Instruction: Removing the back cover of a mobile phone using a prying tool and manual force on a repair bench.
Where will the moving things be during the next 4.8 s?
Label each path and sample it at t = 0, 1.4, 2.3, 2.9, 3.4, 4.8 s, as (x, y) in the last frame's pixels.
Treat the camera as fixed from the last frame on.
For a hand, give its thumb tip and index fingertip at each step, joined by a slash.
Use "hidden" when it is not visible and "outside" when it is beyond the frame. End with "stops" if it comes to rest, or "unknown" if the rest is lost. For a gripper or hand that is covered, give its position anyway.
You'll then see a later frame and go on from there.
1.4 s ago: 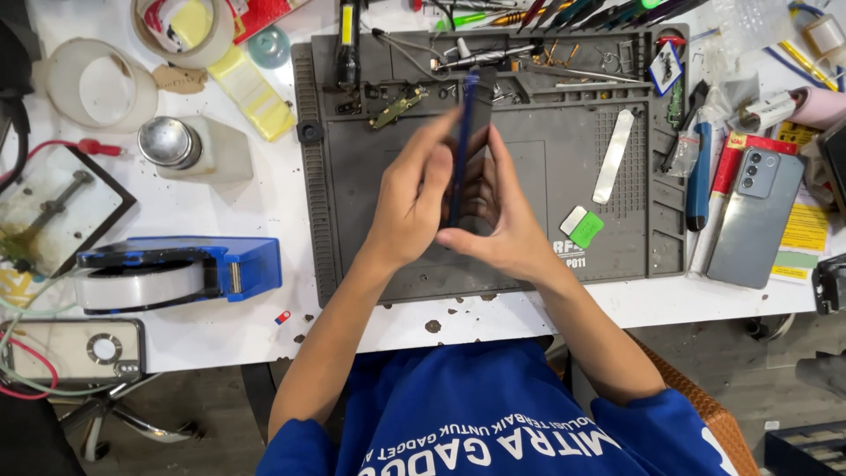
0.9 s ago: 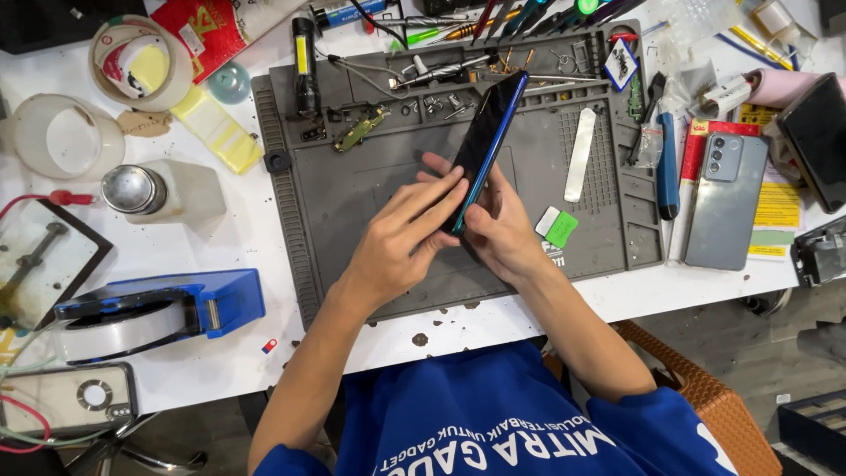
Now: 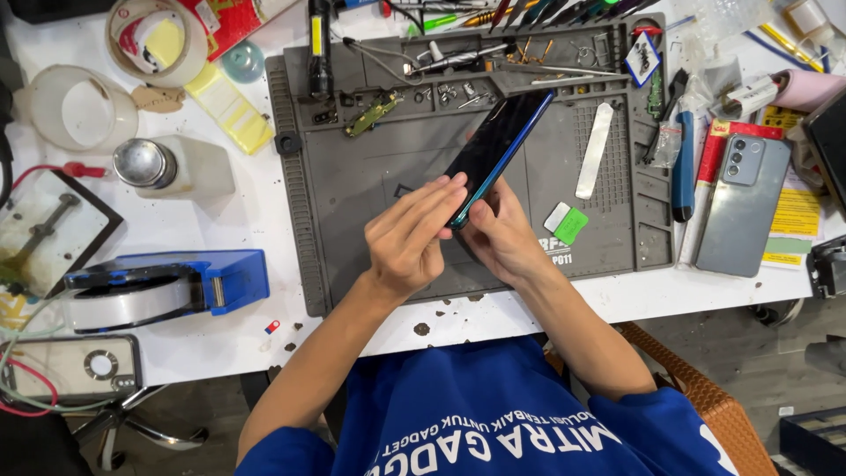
phone body with screen and battery: (494, 153) (504, 161) (456, 180) stops
blue phone back cover: (505, 159) (517, 167) (451, 181) (440, 183) stops
left hand: (457, 232)/(470, 190) (456, 235)/(472, 196) (455, 150)/(462, 88) (438, 140)/(453, 104) (432, 125)/(442, 106) (433, 115)/(450, 100)
right hand: (469, 198)/(454, 158) (486, 194)/(466, 164) (435, 228)/(455, 172) (429, 234)/(469, 147) (424, 236)/(458, 152) (423, 229)/(464, 149)

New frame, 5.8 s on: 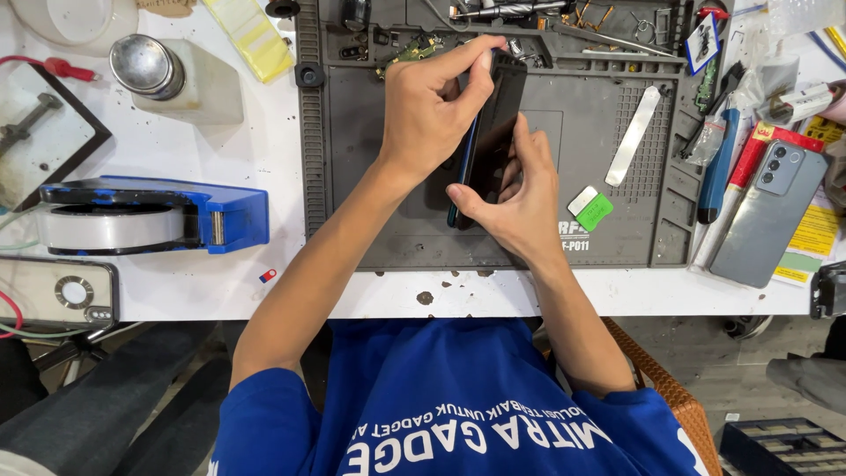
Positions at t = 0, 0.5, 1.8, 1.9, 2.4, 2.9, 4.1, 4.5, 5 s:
phone body with screen and battery: (490, 139) (486, 142) (504, 150) (503, 148) (505, 136) (513, 124) (497, 140) (502, 144) (505, 153)
left hand: (483, 57)/(506, 55) (474, 60)/(496, 41) (506, 71)/(524, 11) (512, 61)/(536, 30) (497, 39)/(510, 65) (463, 56)/(488, 33) (480, 99)/(483, 41) (482, 102)/(479, 51) (484, 112)/(482, 60)
right hand: (447, 190)/(500, 115) (458, 194)/(483, 124) (483, 192)/(510, 114) (481, 189)/(511, 114) (476, 197)/(529, 98) (496, 191)/(531, 77) (488, 189)/(490, 109) (496, 194)/(489, 119) (497, 205)/(478, 134)

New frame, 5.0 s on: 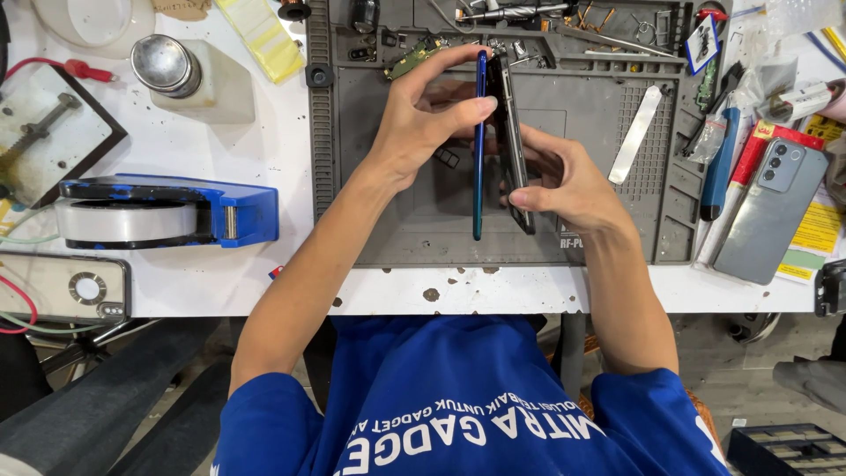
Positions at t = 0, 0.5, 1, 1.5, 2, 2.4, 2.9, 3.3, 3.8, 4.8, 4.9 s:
phone body with screen and battery: (512, 145) (527, 133) (507, 147) (521, 156) stops
blue phone back cover: (478, 145) (474, 133) (478, 137) (488, 146) (495, 147) (493, 147) (494, 151) (502, 144) (496, 149) stops
left hand: (492, 104)/(489, 55) (476, 83)/(477, 42) (491, 89)/(482, 66) (523, 106)/(476, 81) (539, 112)/(486, 82) (536, 111)/(488, 82) (537, 120)/(488, 79) (544, 115)/(497, 75) (536, 118)/(493, 77) stops
right hand: (504, 196)/(485, 129) (549, 185)/(500, 152) (525, 189)/(500, 175) (509, 193)/(499, 162) (523, 183)/(531, 150) (538, 154)/(532, 126) (527, 222)/(515, 237) (493, 346)/(453, 312) (475, 317)/(441, 281) (512, 193)/(527, 126) (513, 190)/(528, 127)

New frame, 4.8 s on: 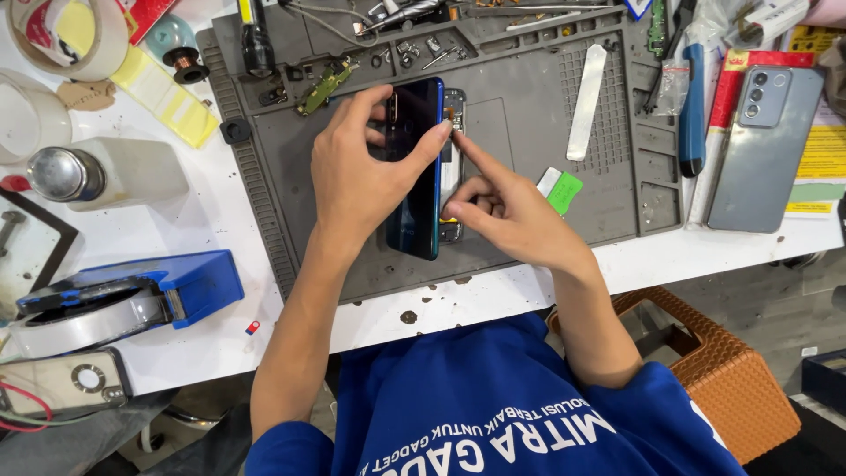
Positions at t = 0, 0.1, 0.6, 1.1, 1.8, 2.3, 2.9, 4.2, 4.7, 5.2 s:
phone body with screen and battery: (449, 165) (449, 165) (449, 165) (449, 165) (449, 165) (421, 163) (526, 162) (434, 123) (399, 127) (368, 156)
blue phone back cover: (416, 169) (417, 169) (416, 167) (394, 170) (323, 172) (310, 169) (350, 202) (364, 174) (333, 132) (333, 132)
left hand: (440, 128)/(396, 93) (442, 128)/(397, 92) (440, 127)/(398, 92) (397, 126)/(389, 93) (289, 124)/(288, 90) (261, 133)/(240, 90) (333, 146)/(344, 134) (342, 126)/(301, 97) (317, 103)/(391, 90) (296, 122)/(415, 113)
right hand: (451, 206)/(454, 130) (451, 203)/(455, 130) (451, 191)/(456, 121) (509, 142)/(511, 135) (392, 167)/(475, 80) (401, 173)/(481, 61) (514, 144)/(529, 83) (443, 106)/(469, 10) (423, 127)/(450, 22) (446, 87)/(443, 65)

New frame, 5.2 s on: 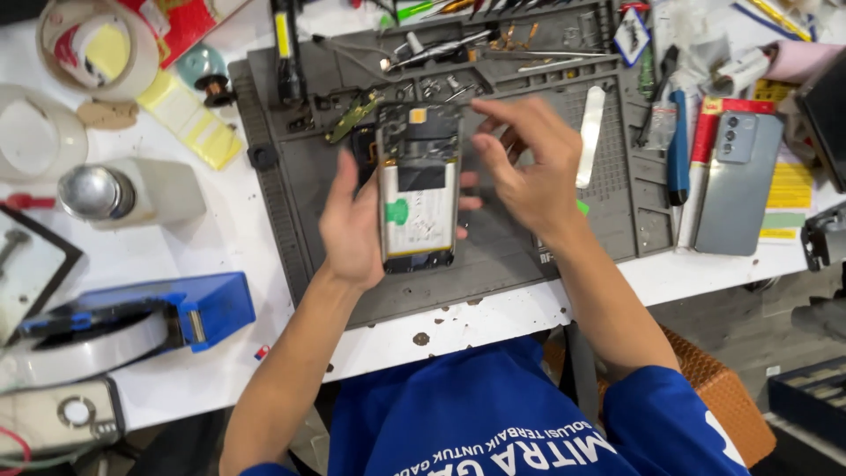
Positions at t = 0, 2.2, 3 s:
phone body with screen and battery: (419, 186) (402, 186) (402, 177)
left hand: (347, 154)/(450, 149) (361, 177)/(435, 154) (360, 167)/(434, 146)

